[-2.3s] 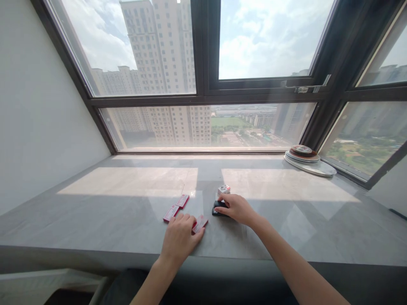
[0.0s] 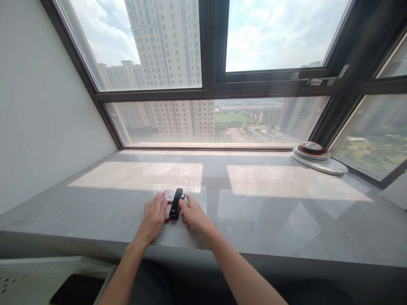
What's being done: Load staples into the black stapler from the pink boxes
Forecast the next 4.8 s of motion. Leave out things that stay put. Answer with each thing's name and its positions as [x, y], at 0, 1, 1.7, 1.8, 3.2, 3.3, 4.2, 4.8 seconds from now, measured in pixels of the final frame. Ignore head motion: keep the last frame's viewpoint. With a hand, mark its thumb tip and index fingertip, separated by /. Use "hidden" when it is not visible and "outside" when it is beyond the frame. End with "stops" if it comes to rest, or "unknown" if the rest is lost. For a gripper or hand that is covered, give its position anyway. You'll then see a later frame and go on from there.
black stapler: hidden [177, 204] [177, 204] [177, 204] [177, 204] [177, 204] [221, 206] [231, 201]
left hand: [165, 204]/[167, 195] [220, 218]/[218, 201] unknown

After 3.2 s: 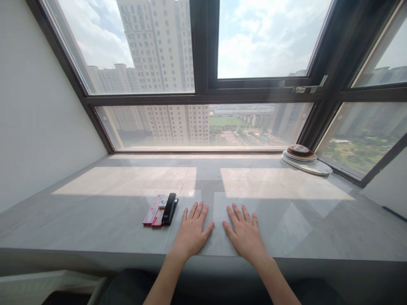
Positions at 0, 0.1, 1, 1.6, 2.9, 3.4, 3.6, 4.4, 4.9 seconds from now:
black stapler: [170, 209] [170, 209] [212, 210] [223, 204] [224, 203] [224, 203] [224, 203] [226, 204] [225, 210]
pink staple box: [158, 219] [158, 219] [158, 219] [158, 219] [226, 224] [213, 223] [215, 224] [227, 227] [225, 227]
left hand: [212, 224]/[210, 206] [211, 225]/[210, 207] [207, 240]/[209, 230] [211, 225]/[211, 209] [211, 230]/[213, 213] [211, 231]/[213, 213] [211, 230]/[213, 213] [209, 214]/[208, 209] [210, 222]/[207, 215]
right hand: [226, 223]/[228, 208] [224, 224]/[226, 209] [213, 212]/[203, 201] [240, 192]/[239, 188] [236, 218]/[239, 223] [219, 220]/[220, 224] [222, 219]/[220, 221] [226, 225]/[225, 221] [216, 213]/[213, 211]

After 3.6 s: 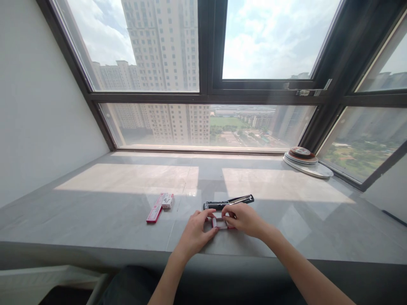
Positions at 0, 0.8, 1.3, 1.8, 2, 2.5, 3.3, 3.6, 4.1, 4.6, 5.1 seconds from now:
black stapler: [228, 202] [230, 204] [229, 209] [231, 210] [232, 211] [222, 210] [247, 214] [234, 217] stops
pink staple box: [221, 223] [232, 226] [230, 226] [230, 226] [230, 226] [230, 226] [214, 219] [220, 223] [230, 226] stops
pink staple box: [154, 214] [154, 214] [154, 214] [154, 214] [154, 214] [154, 214] [154, 214] [154, 214] [155, 212] [194, 226] [226, 219]
left hand: [216, 228]/[217, 212] [214, 213]/[213, 208] [214, 220]/[211, 213] [214, 219]/[211, 213] [214, 219]/[213, 213] [214, 219]/[212, 214] [210, 229]/[222, 214] [215, 233]/[219, 210] [164, 211]/[157, 205] [198, 235]/[195, 217] [221, 223]/[221, 203]
right hand: [227, 218]/[224, 220] [231, 224]/[230, 219] [221, 212]/[218, 210] [231, 216]/[231, 219] [249, 207]/[247, 208] [219, 210]/[222, 206] [247, 209]/[243, 205] [237, 214]/[234, 208] [238, 212]/[236, 208] [236, 215]/[235, 207] [235, 215]/[233, 213]

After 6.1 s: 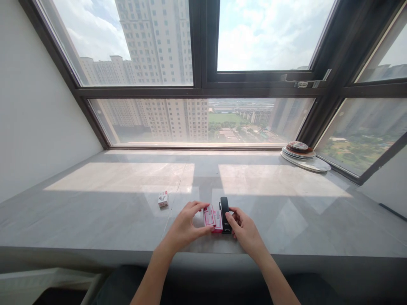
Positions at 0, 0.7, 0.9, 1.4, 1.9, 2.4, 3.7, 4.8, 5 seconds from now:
black stapler: [225, 214] [227, 213] [226, 214] [244, 207] [300, 201] stops
pink staple box: [218, 230] [218, 230] [218, 230] [240, 223] [298, 214] [292, 213] stops
pink staple box: [218, 221] [218, 221] [218, 221] [239, 220] [297, 212] [292, 210] stops
pink staple box: [209, 217] [218, 217] [218, 217] [237, 210] [296, 205] stops
small white box: [163, 200] [176, 198] [206, 202] [230, 196] [255, 195] [282, 194] stops
left hand: [212, 229]/[211, 208] [176, 194]/[174, 196] [205, 197]/[204, 200] [231, 197]/[229, 198] [286, 192]/[280, 192] [259, 201]/[252, 195] [200, 215]/[200, 201] [200, 215]/[201, 201] unknown
right hand: [229, 214]/[227, 211] [220, 227]/[225, 211] [219, 233]/[222, 215] [241, 224]/[240, 214] [300, 217]/[294, 210] [295, 209]/[295, 191] [226, 215]/[228, 200] unknown

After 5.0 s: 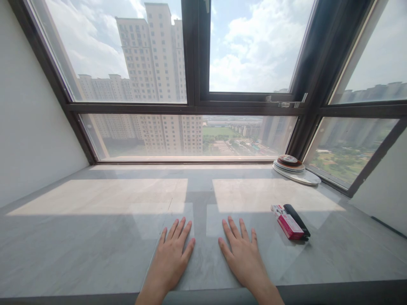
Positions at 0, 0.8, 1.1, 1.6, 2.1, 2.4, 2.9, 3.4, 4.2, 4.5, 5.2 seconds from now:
black stapler: [296, 221] [296, 221] [296, 221] [264, 225] [209, 230] [229, 237] [229, 237] [229, 237] [206, 234] [207, 235] [215, 235]
pink staple box: [290, 234] [290, 234] [290, 234] [257, 239] [212, 238] [181, 238] [181, 238] [182, 237] [200, 260] [203, 255] [203, 255]
pink staple box: [290, 230] [290, 230] [290, 230] [257, 236] [208, 238] [176, 240] [159, 227] stops
pink staple box: [291, 225] [291, 225] [291, 225] [257, 228] [190, 231] [176, 230] [144, 237] [142, 247] stops
small white box: [278, 211] [278, 211] [278, 211] [249, 214] [192, 218] stops
right hand: [222, 239]/[224, 221] [226, 245]/[222, 231] [296, 213]/[292, 207] [262, 219]/[258, 225] [210, 221]/[210, 230] [230, 228]/[230, 229] [228, 230]/[229, 232] [228, 231]/[230, 229] [202, 237]/[196, 229] [211, 217]/[211, 215] [227, 220]/[225, 216]

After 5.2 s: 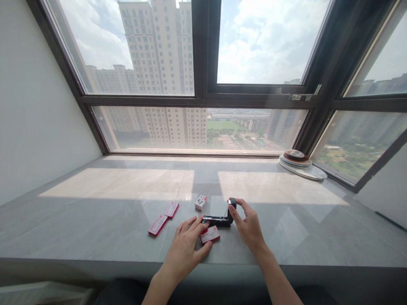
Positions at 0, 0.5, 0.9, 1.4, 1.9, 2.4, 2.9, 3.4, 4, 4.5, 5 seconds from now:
black stapler: [221, 219] [227, 216] [227, 216] [227, 216] [227, 216] [227, 216] [221, 217] [212, 217] [213, 218] [221, 220] [208, 217]
pink staple box: [210, 235] [212, 234] [217, 233] [211, 235] [206, 235] [215, 235] [216, 234] [218, 238] [169, 227] [195, 219] hidden
left hand: [209, 242]/[210, 226] [204, 241]/[206, 234] [206, 241]/[204, 231] [208, 241]/[208, 227] [205, 242]/[201, 234] [215, 247]/[210, 232] [222, 242]/[214, 227] [217, 243]/[216, 236] [172, 228]/[174, 217] [200, 219]/[197, 199] [200, 220]/[204, 206]
right hand: [233, 206]/[231, 203] [236, 224]/[235, 236] [228, 227]/[232, 235] [210, 218]/[210, 219] [209, 236]/[208, 236] [227, 230]/[231, 239] [228, 209]/[228, 206] [210, 217]/[211, 212] [211, 218]/[213, 213] [217, 212]/[223, 224] [208, 212]/[205, 217]

